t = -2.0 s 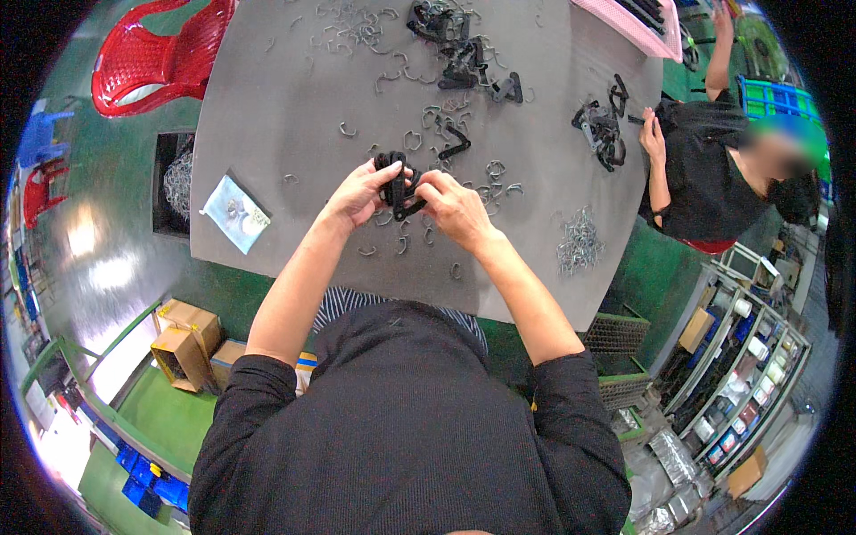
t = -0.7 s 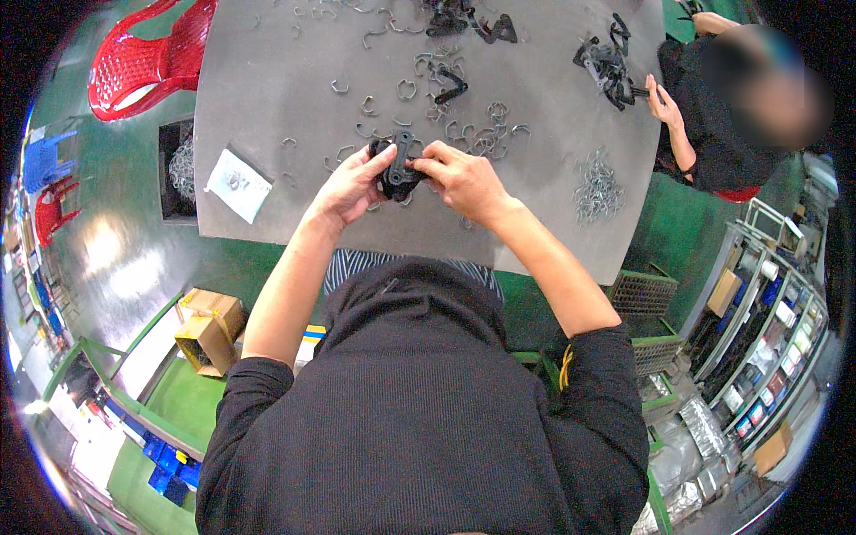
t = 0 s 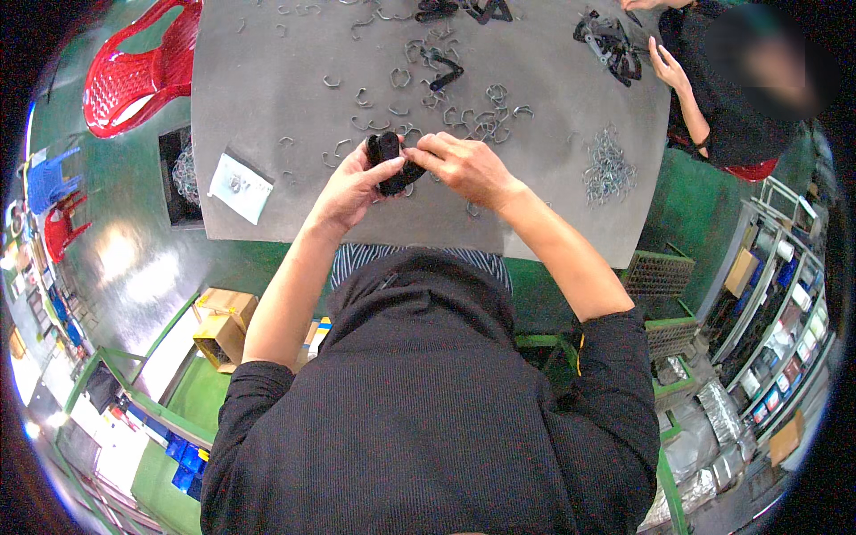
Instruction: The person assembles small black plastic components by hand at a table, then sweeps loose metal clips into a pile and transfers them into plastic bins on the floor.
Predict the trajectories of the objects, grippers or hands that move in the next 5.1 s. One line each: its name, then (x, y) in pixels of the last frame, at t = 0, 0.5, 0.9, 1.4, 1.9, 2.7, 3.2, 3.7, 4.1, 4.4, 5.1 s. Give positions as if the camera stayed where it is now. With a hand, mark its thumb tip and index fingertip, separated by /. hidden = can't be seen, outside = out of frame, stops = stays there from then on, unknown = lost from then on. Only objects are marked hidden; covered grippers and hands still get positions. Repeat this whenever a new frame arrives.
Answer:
stack of black plastic parts: (393, 162) (408, 177) (402, 184) (407, 179) (403, 178) (328, 79) (291, 125) (289, 83) (364, 101) (392, 108) (392, 113)
left hand: (397, 157)/(401, 142) (415, 203)/(412, 177) (403, 208)/(400, 184) (376, 177)/(397, 172) (408, 211)/(410, 183) (332, 90)/(319, 80) (294, 132)/(282, 126) (295, 106)/(273, 93) (373, 107)/(353, 86) (402, 115)/(392, 91) (399, 109)/(401, 97)
right hand: (433, 163)/(413, 153) (426, 157)/(430, 177) (414, 169)/(417, 178) (423, 166)/(433, 176) (411, 159)/(426, 158) (385, 4)/outside unknown

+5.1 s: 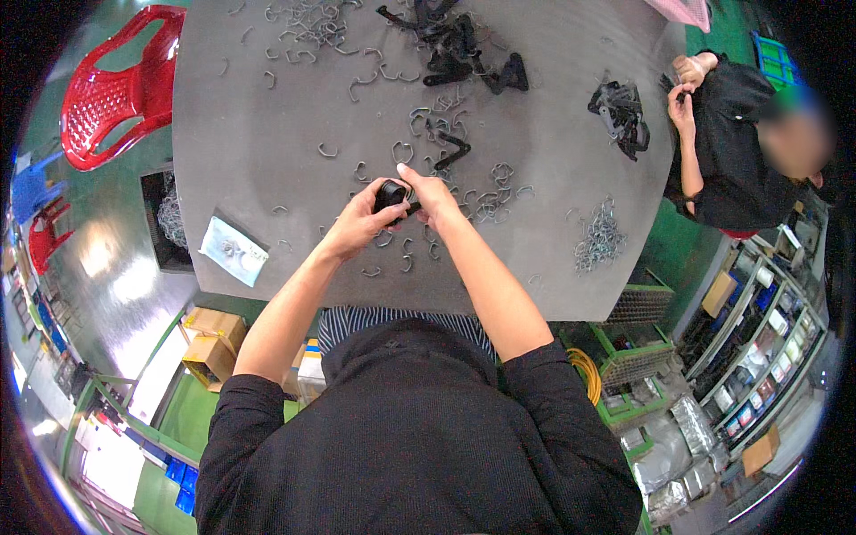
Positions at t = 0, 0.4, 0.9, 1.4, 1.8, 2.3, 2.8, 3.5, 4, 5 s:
stack of black plastic parts: (395, 199) (369, 187) (385, 198) (383, 268) (390, 298) (341, 270) (471, 235) (535, 143) (547, 132) (547, 123)
V-shaped black plastic part: (455, 148) (443, 132) (401, 197) hidden hidden hidden hidden hidden hidden hidden
left hand: (405, 207)/(406, 188) (372, 186)/(372, 174) (386, 195)/(384, 176) (402, 293)/(391, 271) (398, 328)/(391, 312) (343, 311)/(340, 294) (457, 268)/(470, 243) (531, 175)/(534, 132) (320, 148)/(286, 148) (331, 160)/(288, 163)
right hand: (399, 167)/(403, 193) (440, 145)/(450, 134) (410, 178)/(411, 193) (396, 247)/(398, 247) (382, 283)/(386, 283) (341, 254)/(345, 258) (480, 217)/(469, 224) (539, 130)/(526, 141) (556, 124)/(550, 134) (557, 117)/(552, 129)

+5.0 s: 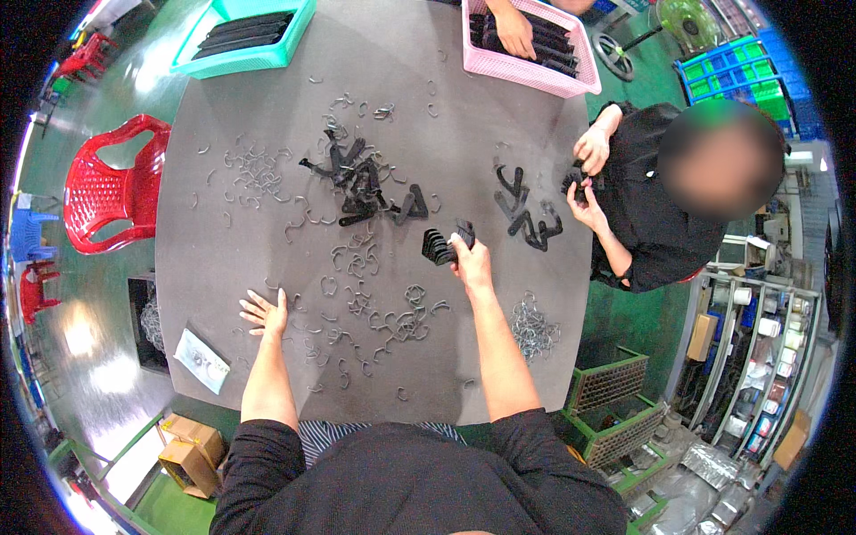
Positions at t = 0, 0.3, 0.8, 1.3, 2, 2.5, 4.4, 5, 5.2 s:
stack of black plastic parts: (447, 242) (456, 219) (473, 128) (450, 89) hidden hidden hidden hidden hidden
stack of black plastic parts: hidden hidden hidden hidden hidden (374, 260) (330, 298) (296, 282) (307, 285)
right hand: (453, 235)/(453, 247) (463, 210)/(463, 223) (478, 121)/(480, 140) (457, 78)/(453, 100) (404, 213)/(401, 196) (397, 249)/(393, 247) (344, 296)/(347, 294) (389, 221)/(389, 217) (381, 228)/(380, 233)

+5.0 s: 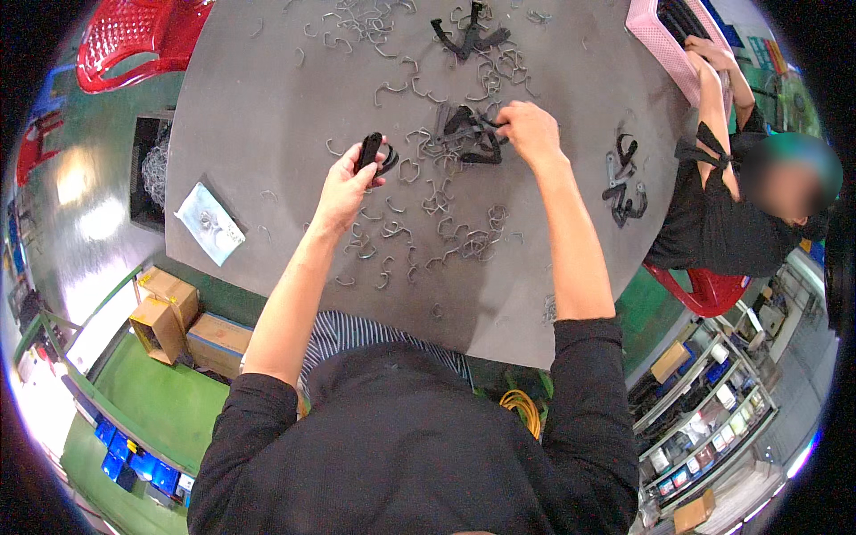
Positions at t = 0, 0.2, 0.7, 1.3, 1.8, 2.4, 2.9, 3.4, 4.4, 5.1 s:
stack of black plastic parts: (374, 155) (391, 163) (392, 168) (426, 175) (375, 154) (394, 168) (391, 147) (382, 125) (397, 83) (425, 106)
V-shaped black plastic part: (484, 150) (475, 155) (476, 145) (435, 186) hidden hidden hidden hidden hidden hidden
V-shaped black plastic part: hidden hidden (465, 133) (465, 133) (465, 133) (465, 133) (432, 140) hidden hidden hidden
V-shaped black plastic part: (448, 41) (448, 41) (448, 41) (448, 41) (448, 41) (448, 41) (448, 41) (448, 41) (424, 92) hidden
V-shaped black plastic part: (481, 39) (481, 39) (481, 39) (481, 39) (481, 39) (481, 39) (481, 39) (481, 39) (479, 18) (501, 101)
left hand: (377, 162)/(381, 141) (393, 161)/(399, 144) (396, 165)/(400, 150) (426, 172)/(429, 161) (370, 142)/(374, 130) (394, 161)/(399, 151) (389, 132)/(398, 124) (376, 120)/(381, 107) (393, 77)/(397, 66) (428, 101)/(433, 88)
right hand: (503, 126)/(503, 122) (509, 133)/(502, 138) (484, 142)/(503, 136) (449, 174)/(451, 180) (455, 135)/(458, 126) (447, 172)/(436, 156) (471, 135)/(469, 126) (428, 71)/(444, 65) (465, 25)/(484, 21) (549, 103)/(535, 102)

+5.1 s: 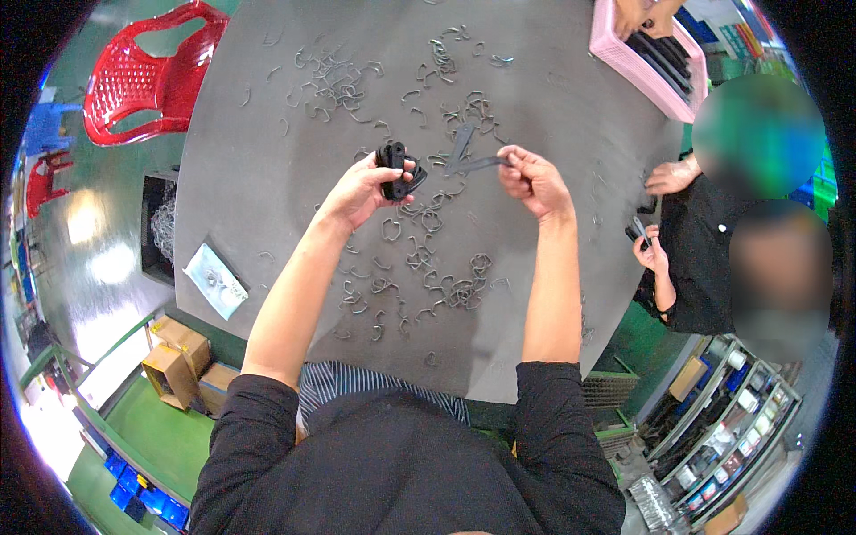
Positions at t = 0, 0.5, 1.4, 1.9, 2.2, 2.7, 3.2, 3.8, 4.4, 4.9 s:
stack of black plastic parts: (397, 171) (455, 194) (480, 151) (450, 141) (433, 152) (570, 210) (638, 250) (661, 215) (684, 172) (684, 172)
V-shaped black plastic part: (469, 156) (476, 207) hidden hidden hidden hidden hidden hidden hidden hidden
left hand: (398, 167)/(404, 152) (462, 179)/(469, 175) (500, 151)/(504, 142) (456, 118)/(475, 122) (445, 128)/(460, 128) (408, 170)/(417, 160) (331, 248)/(339, 235) (341, 222)/(347, 213) (600, 34)/(593, 32) (612, 25)/(614, 28)
right hand: (513, 153)/(500, 153) (511, 197)/(503, 203) (500, 176)/(500, 150) (463, 178)/(457, 148) (450, 184)/(443, 157) (562, 232)/(570, 221) (629, 249)/(630, 247) (652, 221)/(672, 225) (586, 69)/(591, 61) (578, 69)/(577, 59)

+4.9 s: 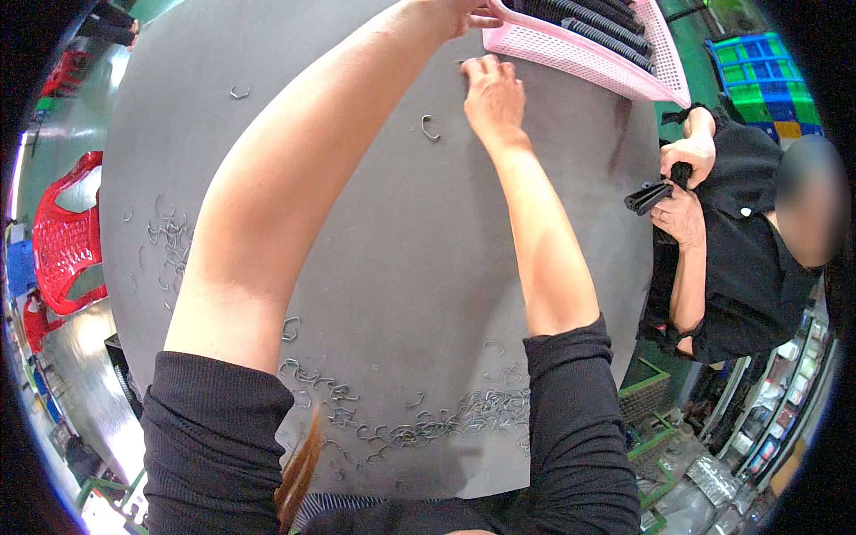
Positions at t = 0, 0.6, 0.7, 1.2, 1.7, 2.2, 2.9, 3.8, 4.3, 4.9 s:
pink plastic basket: (588, 36) (507, 3) (507, 3) (507, 3) (507, 3) (507, 3) hidden hidden hidden hidden
pile of loose metal clips: (381, 415) (381, 415) (381, 415) (236, 289) (270, 383) (281, 411) (396, 391) (315, 422) (320, 414) (317, 402)
left hand: outside (135, 208)/(131, 193) (110, 262)/(101, 253) (166, 218)/(155, 191) (163, 321)/(150, 297) (252, 381)/(246, 340) (189, 361)/(177, 337) (186, 367)/(176, 343) (191, 359)/(181, 336) (198, 368)/(189, 341)
right hand: (473, 81)/(466, 66) (326, 112)/(328, 80) (293, 124)/(286, 98) (180, 224)/(166, 197) (371, 116)/(382, 87) (268, 398)/(249, 379) (576, 397)/(587, 375) (458, 421)/(468, 402) (391, 432)/(405, 405) (479, 454)/(496, 439)

